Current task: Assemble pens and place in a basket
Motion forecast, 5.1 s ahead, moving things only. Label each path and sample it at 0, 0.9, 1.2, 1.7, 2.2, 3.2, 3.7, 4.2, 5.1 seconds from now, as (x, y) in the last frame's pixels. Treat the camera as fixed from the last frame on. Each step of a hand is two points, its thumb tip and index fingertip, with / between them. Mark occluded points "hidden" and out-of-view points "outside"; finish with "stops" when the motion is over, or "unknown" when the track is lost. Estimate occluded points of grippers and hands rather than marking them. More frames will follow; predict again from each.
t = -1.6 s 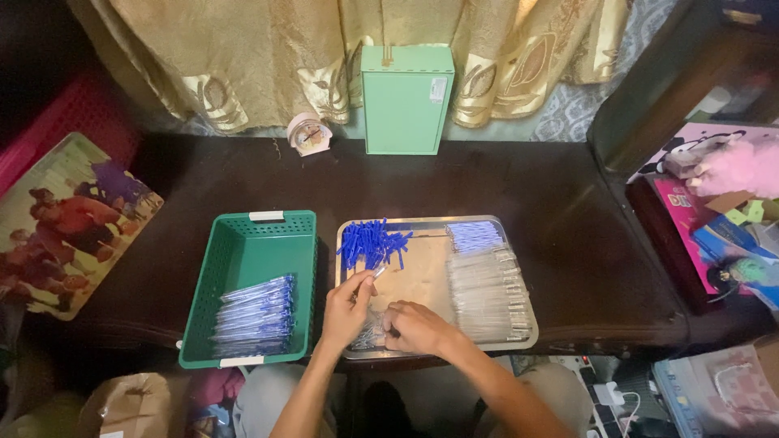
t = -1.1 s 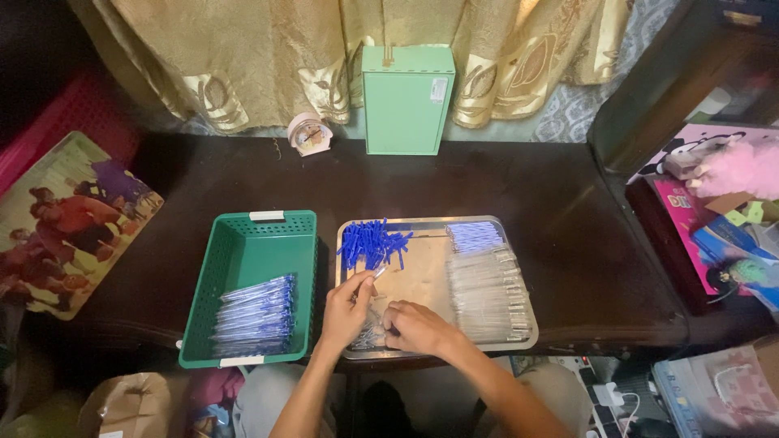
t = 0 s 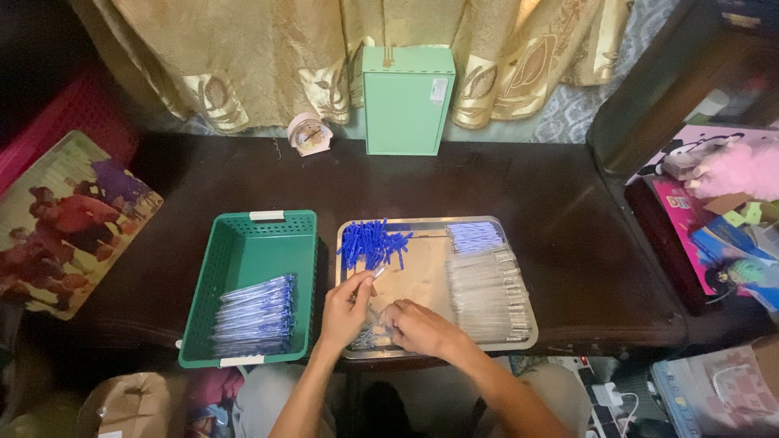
clear pen barrel: (368, 282) (376, 291) (382, 297) (384, 297) (382, 294) stops
small metal spring: hidden (400, 298) (410, 283) (406, 288) hidden hidden hidden hidden hidden
left hand: (369, 282)/(373, 273) (381, 290)/(383, 282) (390, 296)/(390, 291) (392, 297)/(392, 292) (390, 293)/(390, 287) stops
right hand: (398, 333)/(394, 324) (403, 303)/(399, 299) (415, 285)/(409, 281) (412, 288)/(411, 280) (410, 288)/(410, 280) (426, 260)/(422, 252) (476, 233)/(473, 224) (475, 237)/(471, 234) (444, 264)/(444, 262)

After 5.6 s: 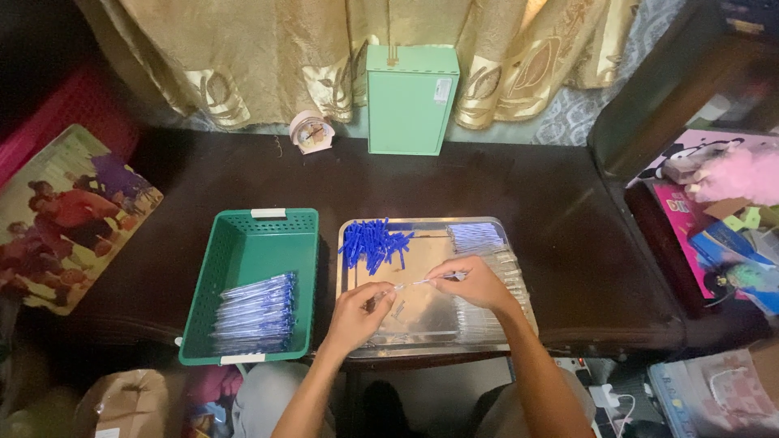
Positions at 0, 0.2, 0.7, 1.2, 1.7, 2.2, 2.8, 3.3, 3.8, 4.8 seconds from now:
clear pen barrel: (383, 294) (384, 296) (385, 297) (385, 296) (367, 285) (368, 285) (375, 289) (385, 297) stops
thin ink refill: (436, 280) (434, 280) (429, 283) (409, 286) hidden hidden hidden hidden hidden hidden
blue pen clicker: (403, 260) (403, 260) (403, 260) (403, 260) (403, 260) (399, 257) (411, 271) (424, 273) (418, 278) (409, 282)
left hand: (393, 296)/(392, 288) (393, 298)/(392, 290) (393, 300)/(394, 292) (393, 299)/(392, 291) (376, 286)/(373, 275) (375, 286)/(373, 275) (383, 289)/(381, 280) (392, 300)/(393, 290) stops
right hand: (434, 284)/(429, 279) (434, 285)/(427, 281) (432, 290)/(425, 282) (433, 280)/(425, 269) (409, 264)/(410, 258) (399, 269)/(408, 269) (416, 281)/(419, 282) (422, 275)/(421, 257) (417, 280)/(418, 266) (406, 286)/(404, 273)

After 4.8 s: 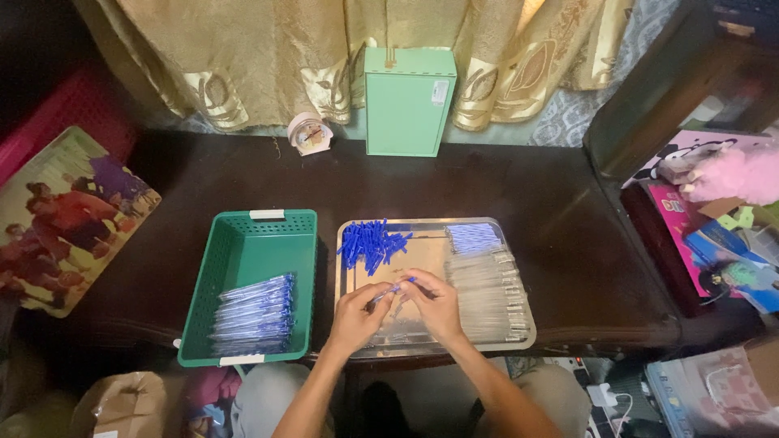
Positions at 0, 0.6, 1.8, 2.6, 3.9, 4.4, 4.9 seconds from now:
left hand: (390, 296)/(391, 287) (389, 295)/(390, 283) (259, 315)/(264, 307) (239, 320)/(244, 315) (479, 302)/(475, 286) (481, 296)/(475, 288) (480, 295)/(478, 294)
right hand: (403, 286)/(402, 273) (398, 291)/(396, 274) (442, 265)/(433, 260) (446, 265)/(436, 261) (486, 251)/(478, 244) stops

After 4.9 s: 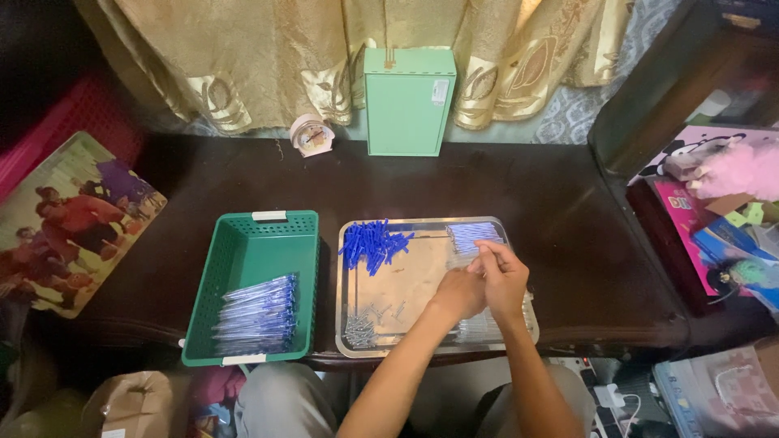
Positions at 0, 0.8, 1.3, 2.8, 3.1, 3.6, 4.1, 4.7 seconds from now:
clear pen barrel: hidden (417, 258) (381, 280) (383, 286) stops
small metal spring: hidden hidden hidden (407, 300) (419, 279) (415, 281) hidden hidden
left hand: (480, 294)/(479, 293) (402, 278)/(416, 258) (384, 284)/(385, 275) (385, 288)/(384, 285) (389, 291)/(387, 289) (393, 292)/(392, 289) (394, 292)/(395, 288) (391, 290)/(391, 283)
right hand: (484, 249)/(476, 243) (485, 258)/(479, 251) (392, 339)/(381, 319) (410, 304)/(407, 301) (424, 279)/(431, 276) (421, 279)/(425, 276) (419, 279)/(417, 267) (441, 246)/(439, 238)

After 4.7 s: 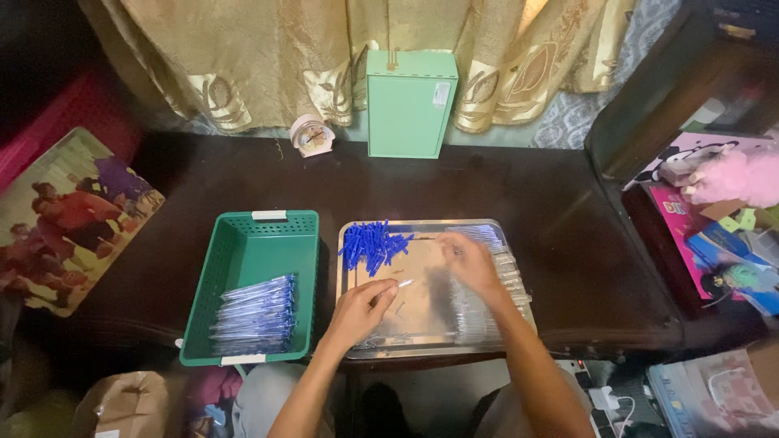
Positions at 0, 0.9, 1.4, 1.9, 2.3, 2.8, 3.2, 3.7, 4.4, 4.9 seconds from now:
clear pen barrel: (391, 290) (389, 289) (391, 290) (387, 288) (386, 284) (390, 288) (391, 290) (381, 280) stops
thin ink refill: hidden hidden hidden (430, 262) (428, 270) (425, 276) (411, 282) hidden hidden hidden
left hand: (394, 291)/(394, 283) (392, 291)/(392, 283) (394, 293)/(393, 285) (392, 290)/(393, 280) (388, 285)/(390, 277) (393, 291)/(394, 284) (394, 292)/(394, 285) (383, 284)/(382, 277) (376, 281)/(375, 274) (377, 281)/(376, 276)
right hand: (443, 248)/(440, 240) (467, 238)/(464, 233) (462, 235)/(461, 230) (423, 266)/(419, 264) (424, 276)/(418, 272) (425, 283)/(417, 274) (428, 276)/(423, 267) (416, 252)/(411, 243) (401, 257)/(398, 250) (400, 257)/(398, 250)

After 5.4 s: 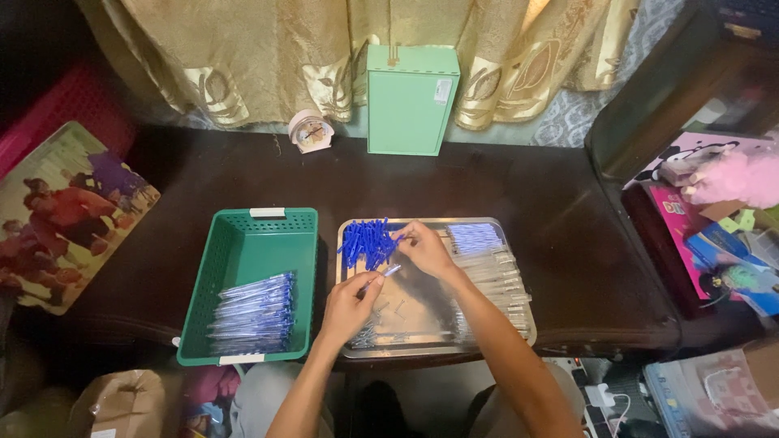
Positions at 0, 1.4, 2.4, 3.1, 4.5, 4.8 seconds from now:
clear pen barrel: (380, 279) (394, 291) (394, 296) (397, 299) (323, 268) (263, 286)
blue pen clicker: (399, 240) (430, 284) (434, 288) (425, 296) (348, 266) (285, 278)
left hand: (380, 281)/(379, 275) (397, 295)/(397, 290) (398, 298)/(398, 293) (399, 303)/(401, 298) (327, 288)/(333, 272) (261, 297)/(271, 281)
right hand: (400, 243)/(401, 238) (423, 288)/(414, 280) (421, 294)/(422, 291) (414, 299)/(417, 295) (420, 295)/(420, 279) (454, 274)/(454, 263)

